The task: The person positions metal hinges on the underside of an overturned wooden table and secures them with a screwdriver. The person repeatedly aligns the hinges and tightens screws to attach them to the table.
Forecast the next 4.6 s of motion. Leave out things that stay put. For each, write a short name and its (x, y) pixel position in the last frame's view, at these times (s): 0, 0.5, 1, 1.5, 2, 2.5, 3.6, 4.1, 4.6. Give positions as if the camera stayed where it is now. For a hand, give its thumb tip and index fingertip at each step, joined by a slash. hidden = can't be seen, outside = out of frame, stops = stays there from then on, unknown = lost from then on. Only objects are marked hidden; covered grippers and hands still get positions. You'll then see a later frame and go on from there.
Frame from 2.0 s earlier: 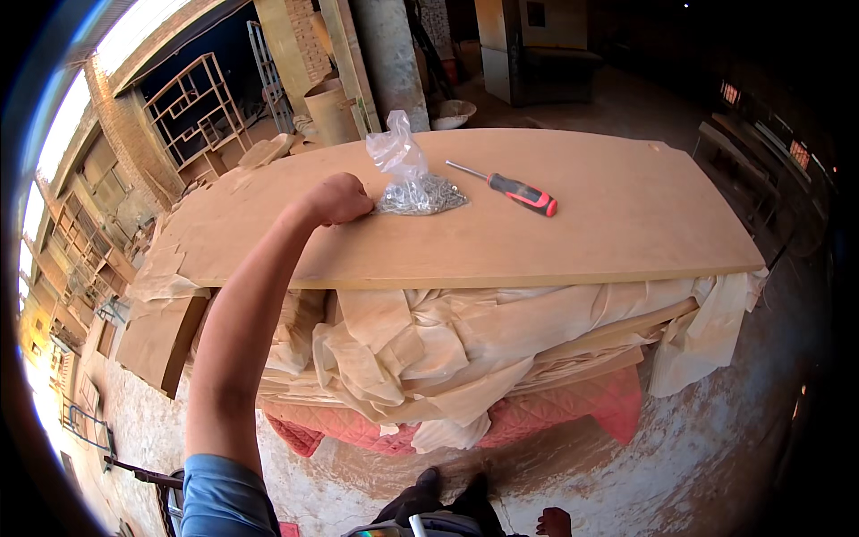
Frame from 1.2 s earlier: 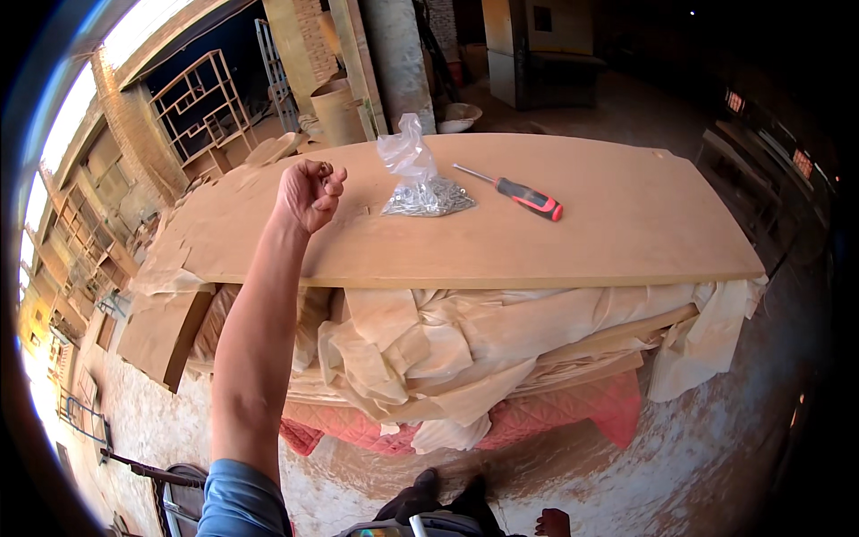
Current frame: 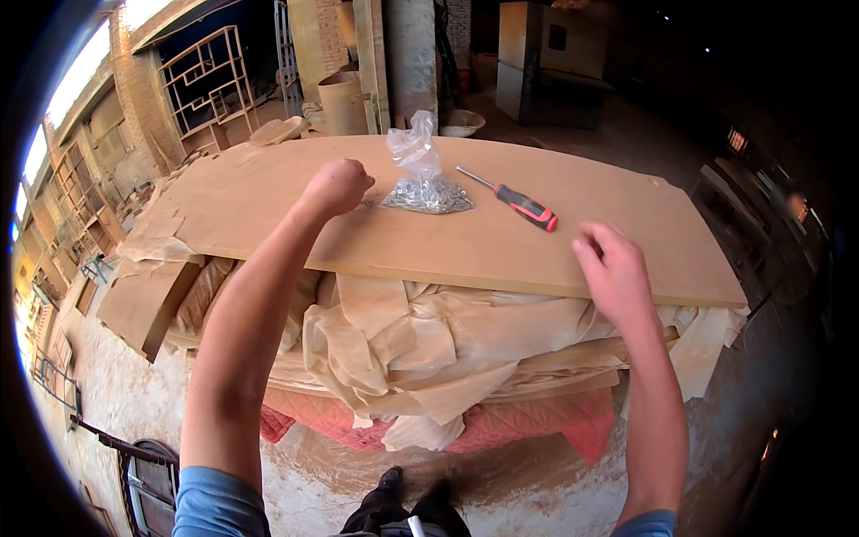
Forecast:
red and black screwdriver: (511, 199) (505, 194) (550, 127) (325, 505) (234, 534) (210, 529) (206, 528) (238, 508) (219, 518)
left hand: (373, 186)/(360, 188) (374, 198)/(357, 200) (357, 169)/(348, 183) (262, 509)/(269, 510) outside outside outside outside outside
right hand: (579, 250)/(582, 239) (523, 213)/(530, 204) (566, 163)/(557, 170) (350, 514)/(328, 490) outside (220, 535)/(228, 530) (209, 533)/(214, 533) (244, 510)/(249, 506) (204, 516)/(205, 511)

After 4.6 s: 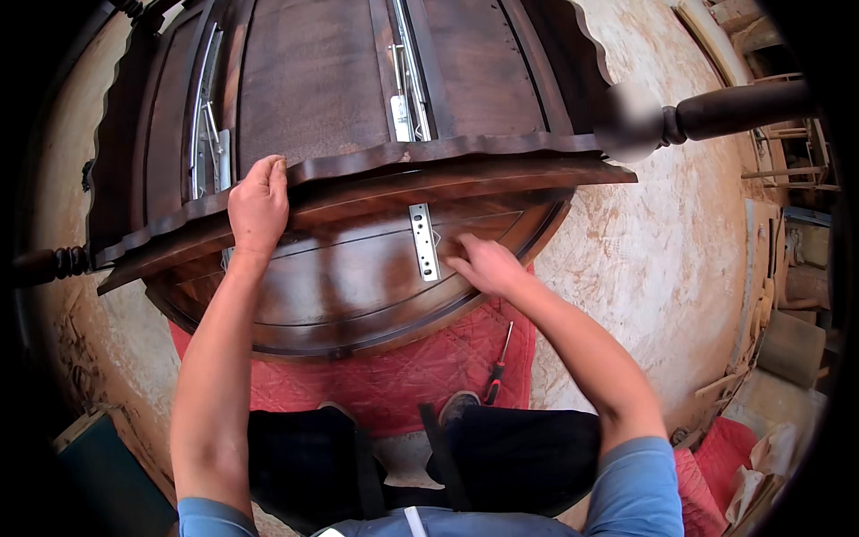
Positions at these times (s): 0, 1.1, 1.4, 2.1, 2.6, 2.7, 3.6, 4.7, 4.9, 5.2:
long silver folding hinge: (407, 121) (400, 123) (400, 116) (398, 106) (397, 105) (397, 105) (389, 106) (396, 122) stops
left hand: (281, 160)/(280, 158) (291, 160)/(290, 156) (272, 151)/(271, 149) (270, 142)/(268, 141) (272, 148)/(269, 147) (273, 149)/(269, 149) (274, 145)/(270, 152) (271, 136)/(265, 140) (268, 136)/(265, 142) (268, 137)/(263, 147)
right hand: (453, 259)/(463, 244) (428, 222)/(443, 212) (423, 229)/(440, 214) (429, 236)/(436, 213) (431, 235)/(436, 216) (430, 234)/(436, 215) (431, 229)/(434, 205) (427, 211)/(432, 203) (432, 217)/(435, 213) (429, 215)/(433, 206)

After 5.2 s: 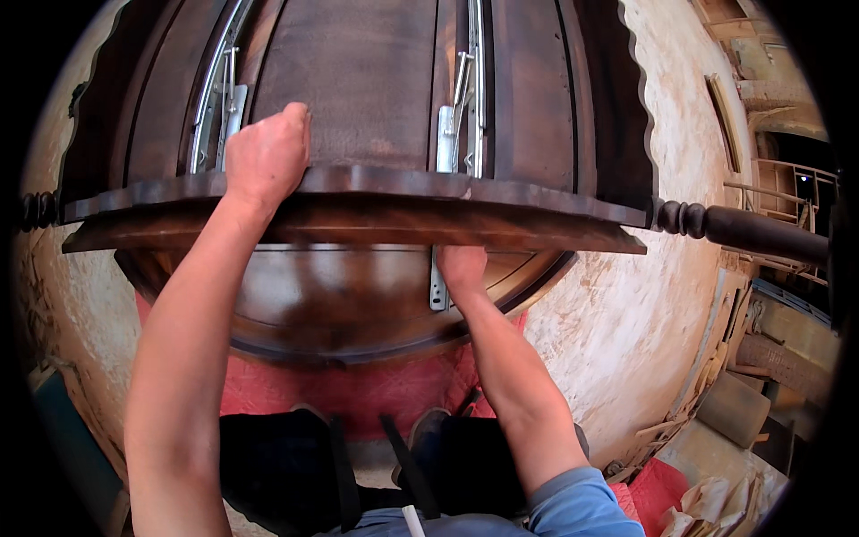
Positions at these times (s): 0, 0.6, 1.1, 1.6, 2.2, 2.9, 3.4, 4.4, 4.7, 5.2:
right hand: (442, 234)/(445, 224) (452, 242)/(456, 257) (453, 241)/(458, 259) (455, 241)/(456, 235) (457, 253)/(458, 261) (450, 245)/(453, 234) (450, 237)/(456, 223) (452, 234)/(456, 218) (455, 231)/(458, 216) (452, 204)/(453, 184)

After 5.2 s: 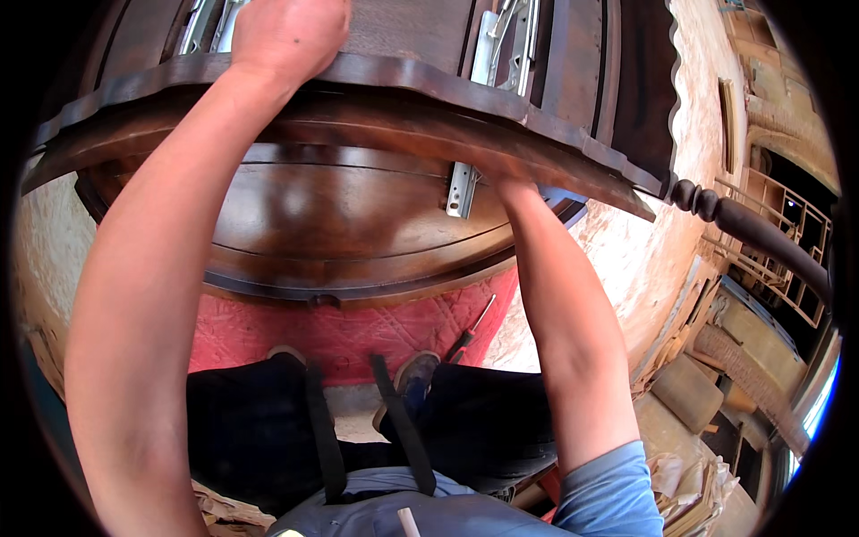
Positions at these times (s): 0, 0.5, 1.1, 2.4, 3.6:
left hand: outside/(323, 6) outside/(319, 5) outside/(322, 6) outside/(322, 7) outside
right hand: (473, 132)/(476, 111) (466, 145)/(476, 120) (468, 120)/(480, 100) (462, 162)/(464, 153) (453, 226)/(460, 231)

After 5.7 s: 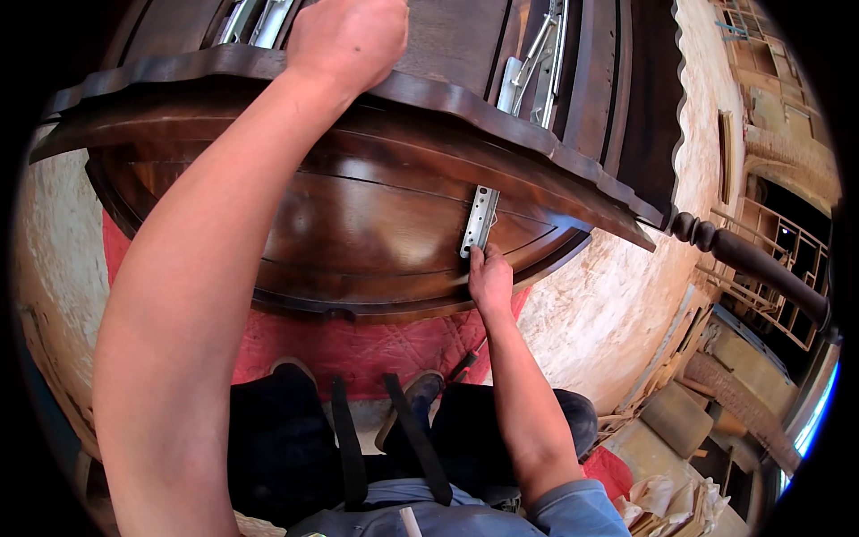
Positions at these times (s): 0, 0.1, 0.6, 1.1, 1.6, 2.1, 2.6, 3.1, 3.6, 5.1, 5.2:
long silver folding hinge: (518, 87) (519, 87) (520, 85) (516, 86) (520, 77) (519, 88) (517, 85) (510, 87) (509, 91) (496, 98) (499, 98)
left hand: (393, 10)/(377, 25) (394, 12)/(377, 27) (401, 8)/(382, 22) (395, 4)/(376, 18) (393, 9)/(374, 23) (404, 5)/(385, 19) (397, 4)/(377, 18) (382, 8)/(365, 6) (378, 10)/(361, 5) (378, 31)/(366, 31) (380, 32)/(368, 31)
right hand: (475, 246)/(477, 253) (475, 247)/(478, 254) (482, 225)/(492, 229) (475, 227)/(486, 216) (485, 199)/(495, 190) (483, 222)/(490, 221) (482, 211)/(489, 215) (470, 214)/(478, 217) (467, 197)/(484, 194) (462, 202)/(479, 185) (462, 204)/(479, 186)

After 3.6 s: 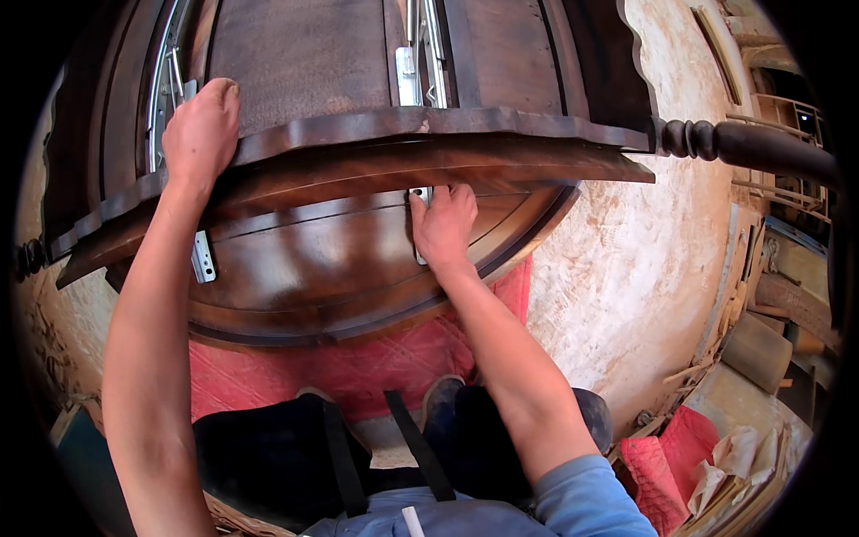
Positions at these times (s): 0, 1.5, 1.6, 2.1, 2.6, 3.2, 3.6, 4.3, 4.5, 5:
left hand: (234, 88)/(228, 87) (243, 104)/(239, 106) (244, 103)/(240, 106) (245, 101)/(239, 112) (246, 98)/(240, 113) (245, 100)/(239, 111) (244, 100)/(238, 113) (242, 91)/(236, 100) (241, 88)/(237, 102) (238, 94)/(236, 108)
right hand: (417, 197)/(436, 187) (418, 203)/(431, 180) (420, 204)/(433, 181) (422, 200)/(437, 178) (432, 209)/(438, 206) (427, 214)/(438, 199) (428, 215)/(440, 200) (430, 206)/(438, 211) (432, 205)/(441, 211) (432, 212)/(445, 223)

